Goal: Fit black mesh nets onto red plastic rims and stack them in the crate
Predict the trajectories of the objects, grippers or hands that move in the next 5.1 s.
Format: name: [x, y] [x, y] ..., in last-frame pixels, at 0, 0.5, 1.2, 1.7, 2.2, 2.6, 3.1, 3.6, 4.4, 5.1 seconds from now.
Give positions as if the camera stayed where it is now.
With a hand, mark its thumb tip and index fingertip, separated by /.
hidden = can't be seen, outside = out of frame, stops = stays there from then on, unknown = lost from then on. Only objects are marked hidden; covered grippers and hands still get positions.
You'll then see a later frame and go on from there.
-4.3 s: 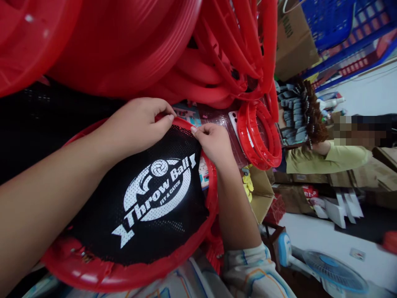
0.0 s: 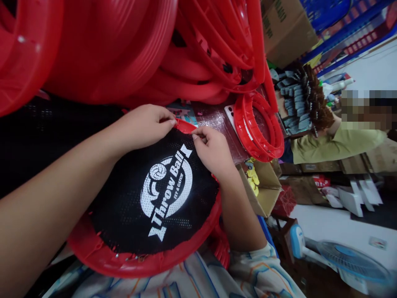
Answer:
left hand: [177, 122]/[178, 126] [171, 125]/[169, 131] [171, 122]/[170, 126] [170, 122]/[170, 125] [169, 121]/[169, 125] [169, 121]/[168, 125] [176, 124]/[180, 122] [177, 130]/[184, 127] [173, 131]/[179, 132] [166, 127]/[164, 120]
right hand: [195, 136]/[190, 136] [188, 135]/[187, 138] [189, 134]/[189, 140] [191, 136]/[178, 125] [186, 134]/[171, 124] [186, 135]/[173, 125] [193, 127]/[194, 137] [190, 126]/[192, 135] [188, 124]/[187, 132] [191, 148]/[194, 150]

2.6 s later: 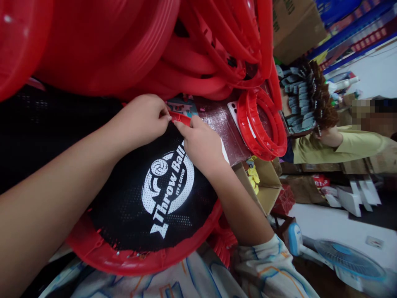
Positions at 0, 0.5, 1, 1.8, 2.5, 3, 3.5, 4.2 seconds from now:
red plastic rim: [145, 193] [147, 193] [147, 192] [147, 193] [152, 194] stops
black Throw Ball mesh net: [153, 185] [154, 187] [153, 188] [153, 187] [157, 187] [159, 194] stops
left hand: [170, 117]/[169, 120] [177, 119]/[181, 117] [178, 126]/[186, 123] [174, 127]/[180, 128] [167, 122]/[165, 116] [187, 135]/[184, 133] [186, 125]/[180, 127] [184, 123]/[178, 127]
right hand: [187, 131]/[174, 121] [195, 123]/[196, 134] [192, 122]/[194, 132] [189, 120]/[189, 128] [192, 144]/[195, 148] [196, 141]/[194, 140] [193, 129]/[195, 133] [195, 128]/[194, 134]

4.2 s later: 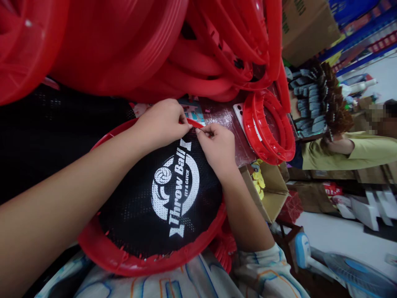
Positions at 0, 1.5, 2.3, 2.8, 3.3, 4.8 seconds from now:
left hand: [189, 124]/[183, 128] [189, 133]/[197, 131] [187, 134]/[196, 133] stops
right hand: [199, 129]/[199, 135] [203, 131]/[203, 128] [209, 142]/[211, 146] [212, 141]/[215, 149] [211, 141]/[216, 150] [218, 155]/[217, 163]

